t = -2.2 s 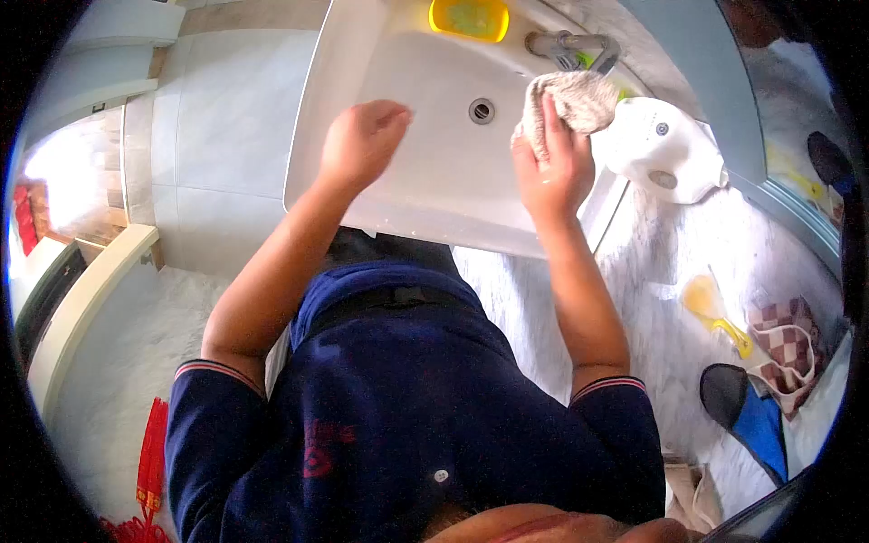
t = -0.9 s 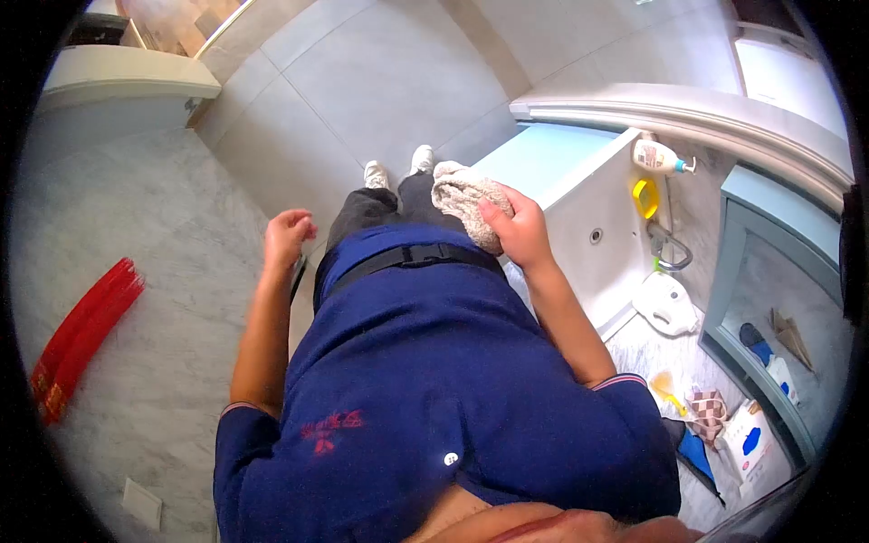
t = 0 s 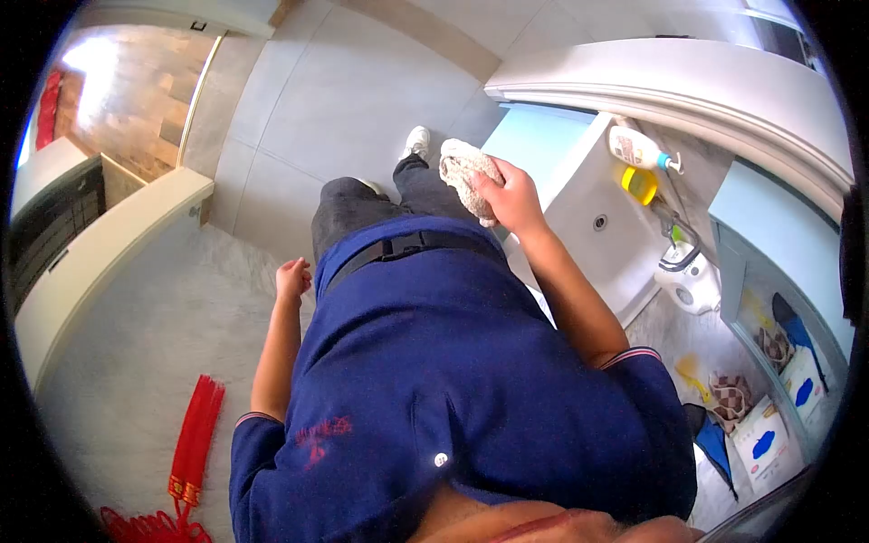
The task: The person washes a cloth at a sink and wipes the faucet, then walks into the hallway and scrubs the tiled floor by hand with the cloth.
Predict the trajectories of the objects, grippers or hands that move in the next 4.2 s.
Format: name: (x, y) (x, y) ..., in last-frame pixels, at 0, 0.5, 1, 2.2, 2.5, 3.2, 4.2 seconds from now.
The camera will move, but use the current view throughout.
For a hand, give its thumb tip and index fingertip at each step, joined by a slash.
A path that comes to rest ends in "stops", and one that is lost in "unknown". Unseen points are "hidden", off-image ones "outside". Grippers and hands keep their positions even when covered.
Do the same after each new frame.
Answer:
beige cleaning cloth: (467, 175) (456, 138) (462, 147) (425, 134) (380, 135) (366, 131) (368, 140)
left hand: (303, 257)/(308, 266) (273, 193)/(276, 200) (263, 153)/(266, 158) (418, 114)/(424, 113) (377, 115)/(379, 116) (366, 115)/(365, 115) (369, 128)/(367, 128)
right hand: (474, 176)/(475, 167) (461, 140)/(468, 136) (467, 148)/(474, 147) (482, 151)/(479, 120) (606, 116)/(614, 122) (615, 116)/(615, 115) (620, 112)/(620, 109)

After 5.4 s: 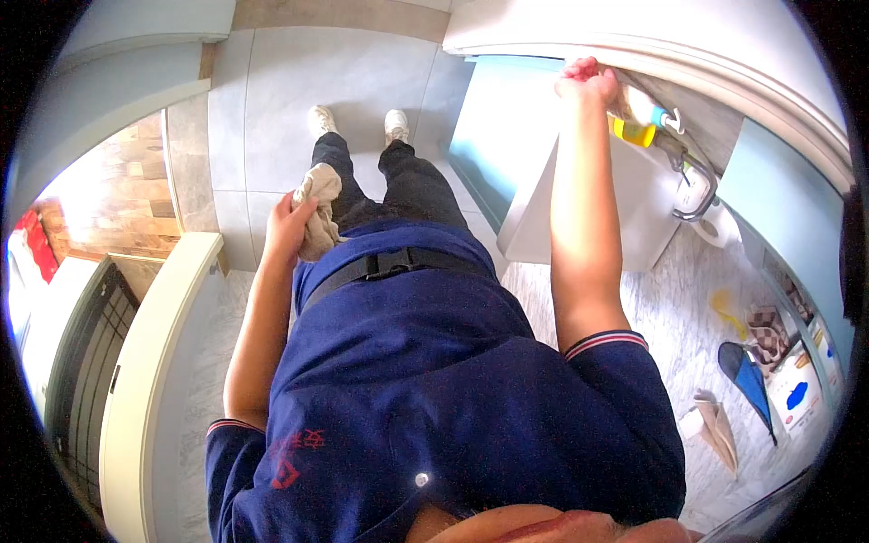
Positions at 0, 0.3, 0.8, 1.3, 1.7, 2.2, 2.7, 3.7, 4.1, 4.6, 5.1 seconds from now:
beige cleaning cloth: (319, 208) (321, 203) (320, 205) (320, 207) (320, 208) (316, 206) (333, 187) (219, 9) outside outside hidden
right hand: (604, 67)/(596, 63) (597, 57)/(594, 62) (583, 69)/(580, 65) (598, 62)/(594, 64) (595, 61)/(597, 70) (532, 79)/(523, 83) (375, 111)/(362, 99) outside outside outside outside

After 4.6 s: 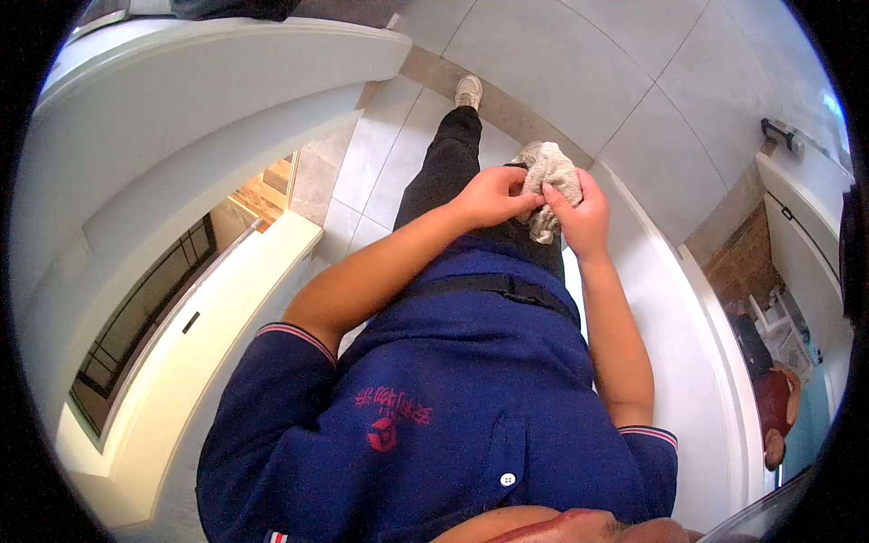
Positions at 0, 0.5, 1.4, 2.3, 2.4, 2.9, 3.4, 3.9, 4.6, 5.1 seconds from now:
beige cleaning cloth: (550, 183) (498, 95) (531, 173) (520, 204) (513, 198) (557, 136) (543, 88) (553, 115) (527, 104) (595, 109)
left hand: (539, 194)/(534, 196) (505, 115)/(496, 129) (496, 160)/(487, 163) (472, 192)/(461, 185) (464, 193)/(452, 186) (501, 162)/(492, 165) (507, 146)/(500, 146) (525, 159)/(523, 157) (516, 158)/(514, 158) (516, 158)/(517, 160)
right hand: (547, 190)/(556, 172) (518, 133)/(549, 109) (538, 173)/(539, 174) (527, 208)/(525, 208) (518, 215)/(518, 211) (563, 138)/(573, 128) (537, 103)/(541, 96) (556, 132)/(557, 123) (528, 124)/(530, 117) (587, 106)/(600, 111)

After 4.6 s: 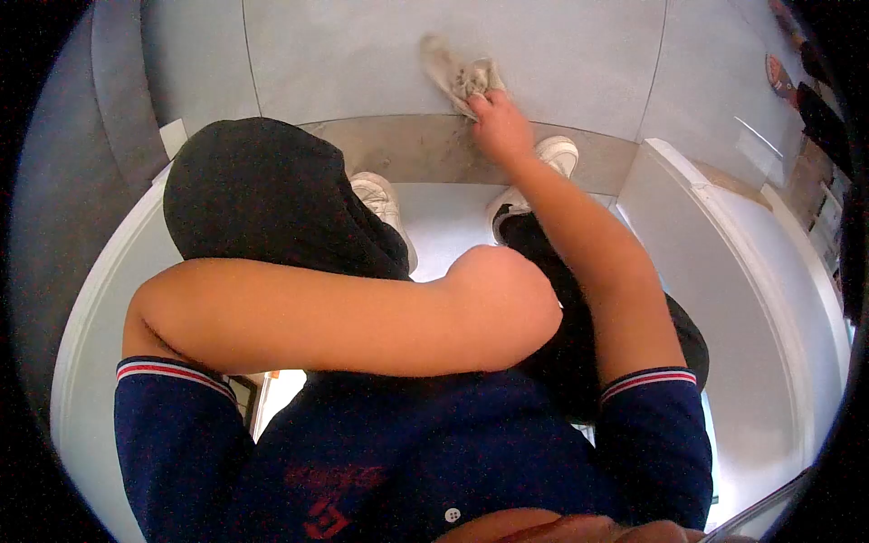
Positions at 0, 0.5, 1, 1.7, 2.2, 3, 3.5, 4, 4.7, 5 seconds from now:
beige cleaning cloth: (467, 79) (606, 26) (327, 90) (334, 50) (271, 51) (331, 47) (107, 440) hidden (257, 177) (375, 180)
left hand: (504, 331)/(498, 322) (506, 360)/(509, 354) (497, 345)/(492, 339) (447, 423)/(459, 408) (465, 412)/(476, 394) (293, 233)/(341, 236) (254, 528)/(280, 524) unknown
right hand: (492, 119)/(488, 101) (591, 27)/(616, 27) (323, 111)/(329, 96) (355, 83)/(336, 45) (286, 69)/(275, 55) (362, 57)/(339, 39) (118, 487)/(101, 412) unknown

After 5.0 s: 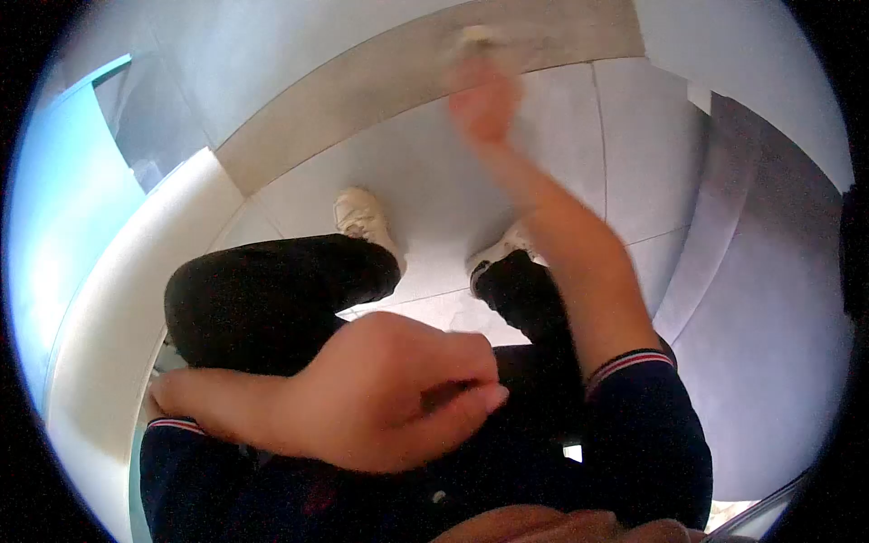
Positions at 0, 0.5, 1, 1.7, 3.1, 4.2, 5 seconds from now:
beige cleaning cloth: (475, 43) (626, 32) (460, 46) (389, 3) (381, 228) (521, 234) (624, 465)
left hand: (484, 398)/(467, 396) (528, 392)/(499, 379) (559, 345)/(534, 334) (536, 383)/(505, 379) (221, 367)/(229, 360) (352, 285)/(357, 284) (555, 517)/(552, 507)
right hand: (457, 91)/(471, 63) (606, 51)/(624, 36) (499, 68)/(476, 51) (384, 33)/(391, 19) (386, 240)/(373, 238) (494, 233)/(491, 229) (640, 466)/(634, 456)

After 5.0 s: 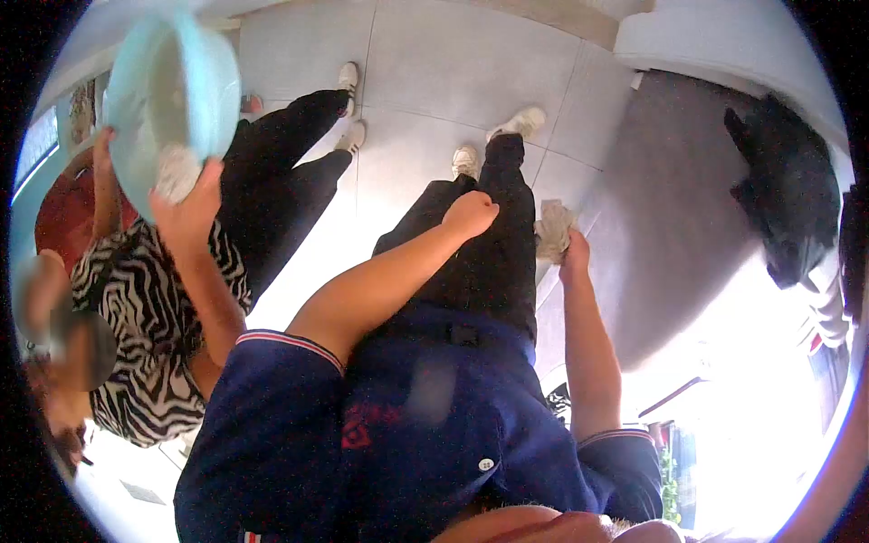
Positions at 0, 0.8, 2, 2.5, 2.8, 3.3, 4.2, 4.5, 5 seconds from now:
beige cleaning cloth: (553, 231) (548, 325) (544, 337) (546, 323) (544, 313) (550, 309) (544, 300) (533, 311) (531, 214)
left hand: (495, 206)/(488, 210) (467, 293)/(467, 298) (405, 295)/(413, 294) (394, 293)/(398, 296) (395, 290)/(397, 295) (388, 284)/(389, 282) (413, 292)/(409, 291) (457, 311)/(444, 299) (394, 289)/(389, 288)
right hand: (570, 227)/(562, 223) (557, 324)/(550, 323) (548, 341)/(545, 340) (547, 329)/(546, 329) (543, 320)/(547, 319) (546, 321)/(547, 316) (540, 306)/(547, 298) (533, 312)/(538, 311) (530, 210)/(534, 211)

